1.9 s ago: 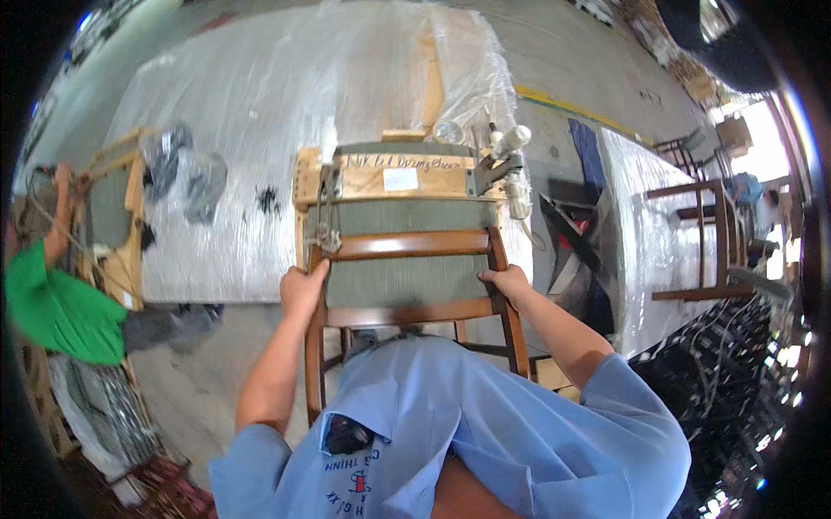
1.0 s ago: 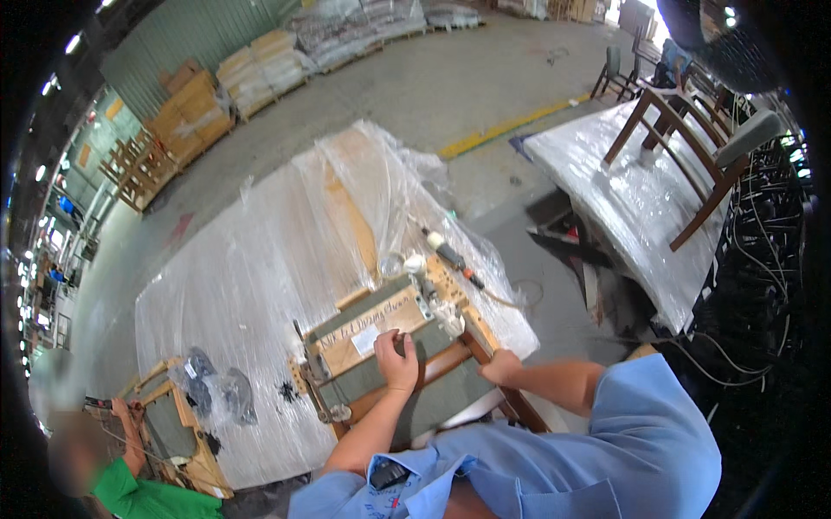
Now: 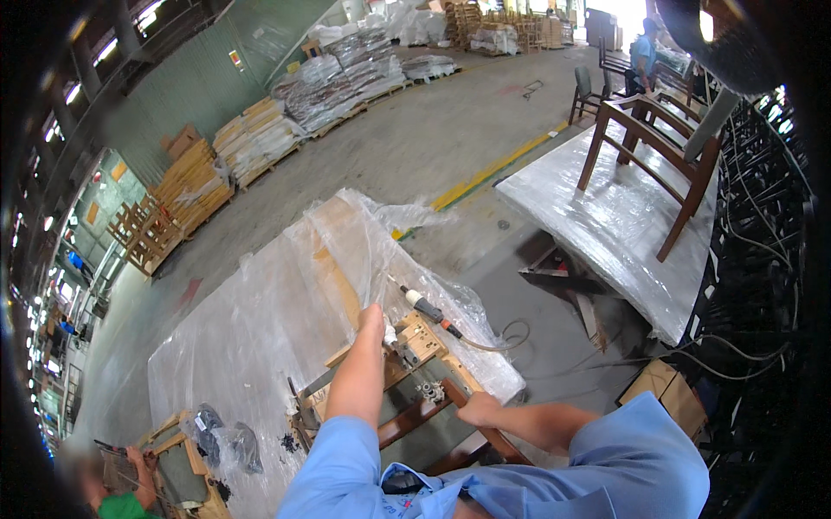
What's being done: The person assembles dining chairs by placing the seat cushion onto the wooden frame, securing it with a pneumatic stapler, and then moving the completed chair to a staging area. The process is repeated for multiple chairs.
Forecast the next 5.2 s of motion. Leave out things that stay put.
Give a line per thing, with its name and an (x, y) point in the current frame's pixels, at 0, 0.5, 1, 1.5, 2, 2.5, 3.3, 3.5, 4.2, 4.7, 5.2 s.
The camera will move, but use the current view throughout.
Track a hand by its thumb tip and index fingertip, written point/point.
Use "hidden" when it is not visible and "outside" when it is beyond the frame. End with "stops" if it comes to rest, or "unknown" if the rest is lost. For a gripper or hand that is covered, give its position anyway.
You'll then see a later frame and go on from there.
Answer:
wooden dining chair with green padded backrest: (426, 439) (411, 447) (411, 451) (413, 455) (409, 449) stops
pneumatic screwdriver with long bit: (428, 309) (428, 309) (428, 309) (428, 309) (428, 309) (428, 309) (428, 309) (416, 307) (456, 333) outside outside
left hand: (377, 304)/(374, 308) (333, 386)/(332, 383) (289, 470)/(283, 470) (290, 469)/(290, 469) (303, 476)/(301, 474) (275, 464)/(277, 463) (283, 456)/(288, 461) (284, 472)/(287, 473) (331, 499)/(335, 490) (416, 478)/(420, 478) (398, 470)/(401, 471)
right hand: (459, 412)/(473, 409) (462, 408)/(474, 403) (473, 401)/(479, 397) (473, 401)/(480, 397) (469, 403)/(478, 400) (471, 403)/(481, 399) (468, 362)/(480, 361) (425, 314)/(432, 305) (446, 334)/(447, 338) outside outside

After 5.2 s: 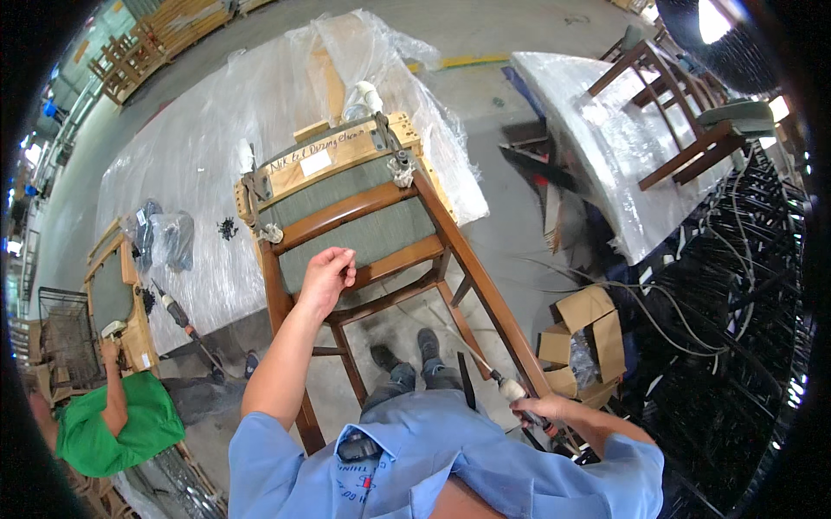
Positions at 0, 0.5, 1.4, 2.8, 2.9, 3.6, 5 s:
pneumatic screwdriver with long bit: (514, 394) (456, 341) (440, 351) (455, 326) (455, 325) (457, 319) (458, 319)
handful of small black screws: hidden hidden (335, 262) hidden hidden (355, 275) hidden
left hand: (347, 252)/(350, 255) (332, 251)/(335, 256) (330, 255)/(335, 258) (349, 267)/(353, 264) stops
right hand: (510, 406)/(511, 406) (459, 362)/(452, 356) (444, 364)/(437, 369) (456, 330)/(450, 353) (455, 331)/(450, 353) (458, 320)/(451, 345) (458, 326)/(445, 342)

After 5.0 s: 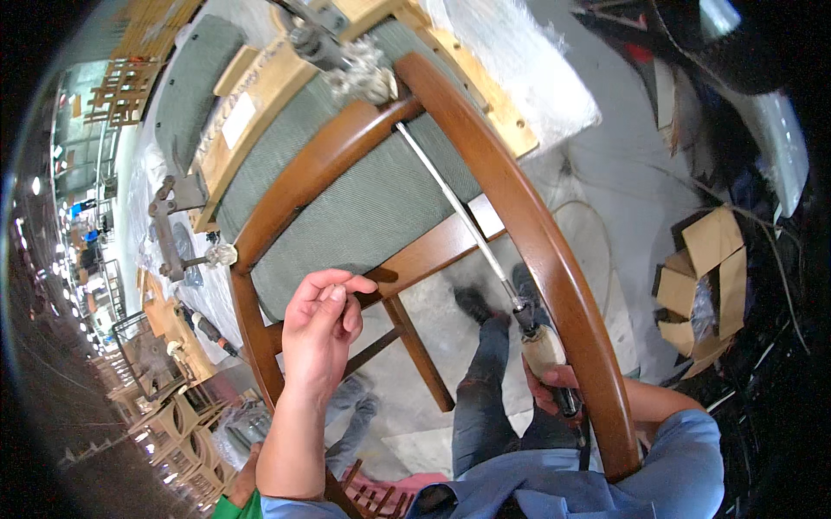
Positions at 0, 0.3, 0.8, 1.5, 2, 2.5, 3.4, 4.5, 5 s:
pneumatic screwdriver with long bit: (544, 353) (527, 418) (487, 424) (461, 409) (452, 404) (444, 404) (432, 398) (473, 421) (429, 420)
handful of small black screws: hidden hidden (323, 252) hidden hidden hidden hidden (307, 266) hidden
left hand: (334, 287)/(343, 277) (311, 273)/(320, 260) (317, 250)/(324, 236) (297, 261)/(299, 247) (295, 262)/(296, 247) (299, 263)/(300, 247) (294, 267)/(296, 253) (301, 263)/(300, 237) (366, 293)/(326, 241)
right hand: (547, 352)/(524, 374) (516, 441)/(515, 421) (479, 444)/(478, 431) (459, 430)/(452, 423) (441, 422)/(442, 415) (436, 425)/(429, 410) (421, 420)/(418, 408) (489, 435)/(464, 434) (429, 436)/(423, 430)

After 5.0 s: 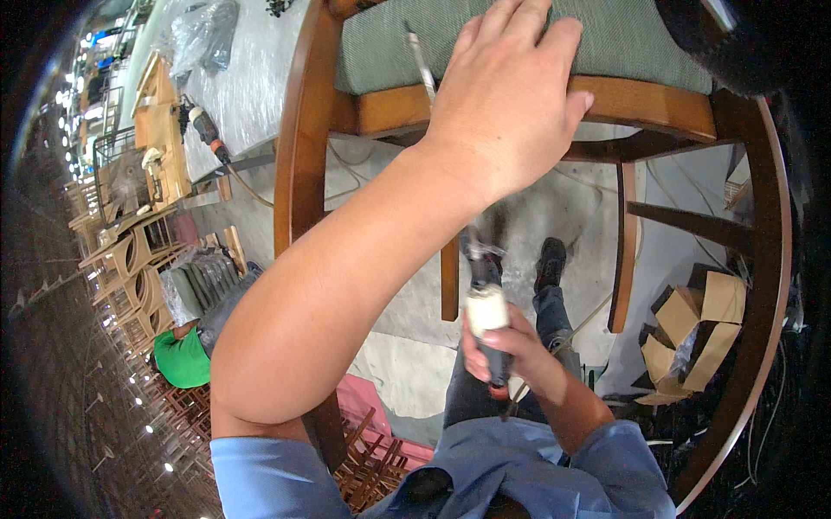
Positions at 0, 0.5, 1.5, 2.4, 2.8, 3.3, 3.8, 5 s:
pneumatic screwdriver with long bit: (488, 314) (434, 291) (416, 324) (709, 363) hidden hidden hidden hidden
left hand: (584, 86)/(582, 0) (607, 143)/(616, 32) (573, 121)/(575, 34) (558, 119)/(560, 36) (573, 139)/(567, 66) (612, 160)/(607, 98) outside unknown
right hand: (486, 337)/(468, 326) (418, 311)/(410, 301) (398, 294)/(387, 287) (686, 356)/(696, 344) (713, 43)/(724, 59) unknown

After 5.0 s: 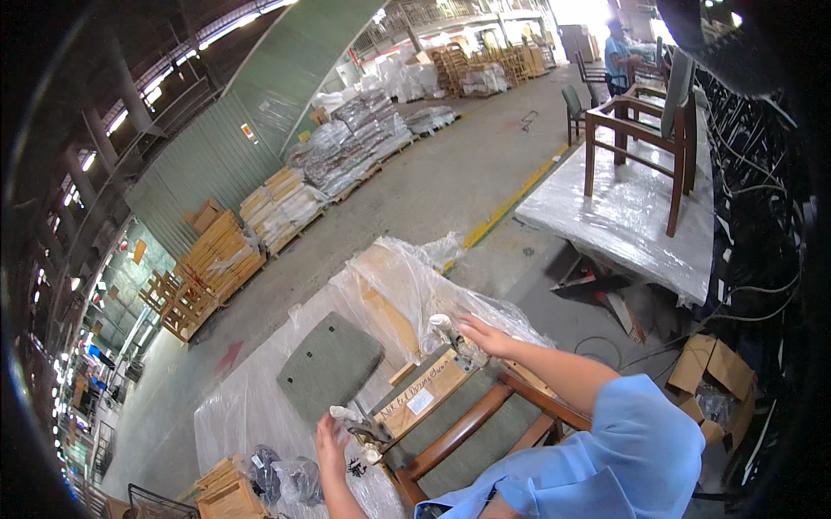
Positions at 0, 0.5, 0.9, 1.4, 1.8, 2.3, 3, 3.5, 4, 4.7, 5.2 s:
wooden dining chair with green padded backrest: (478, 448) (469, 453) (497, 453) (603, 485) (693, 426) hidden (674, 110) (614, 78) (504, 57) (479, 115) (486, 155)
left hand: (320, 427)/(334, 420) (433, 498)/(439, 503) (437, 517)/outside outside (611, 492)/(597, 485) (696, 456)/(658, 442) (633, 140)/(614, 145) (579, 87)/(564, 87) (410, 69)/(398, 68) (435, 104)/(439, 93) (462, 142)/(469, 139)
right hand: (462, 334)/(461, 325) (521, 400)/(523, 394) (533, 405)/(537, 405) (663, 455)/(668, 445) (748, 411)/(753, 400) unknown

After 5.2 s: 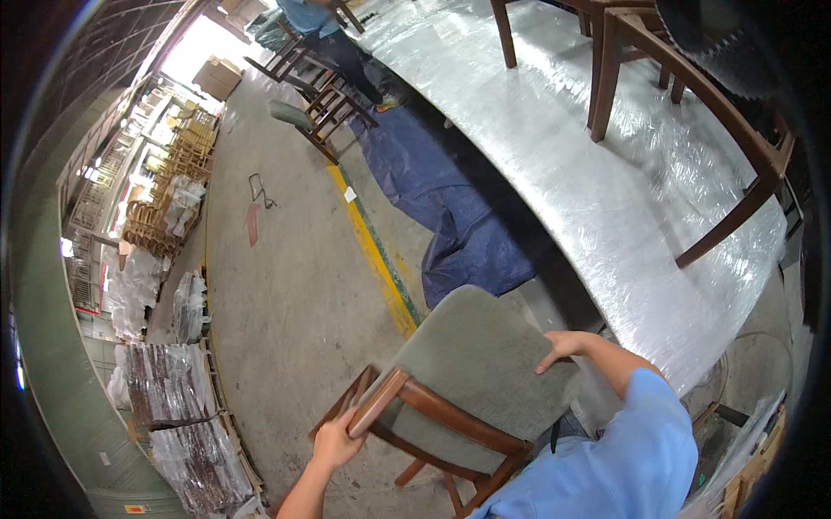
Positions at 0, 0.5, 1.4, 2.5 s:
wooden dining chair with green padded backrest: (457, 409) (415, 345) (472, 385) (472, 385)
left hand: (369, 435)/(359, 408) (356, 338)/(354, 322) (467, 441)/(471, 434) (724, 362)/(721, 361)
right hand: (539, 374)/(530, 354) (434, 395)/(444, 378) (526, 446)/(526, 440) (713, 434)/(708, 435)

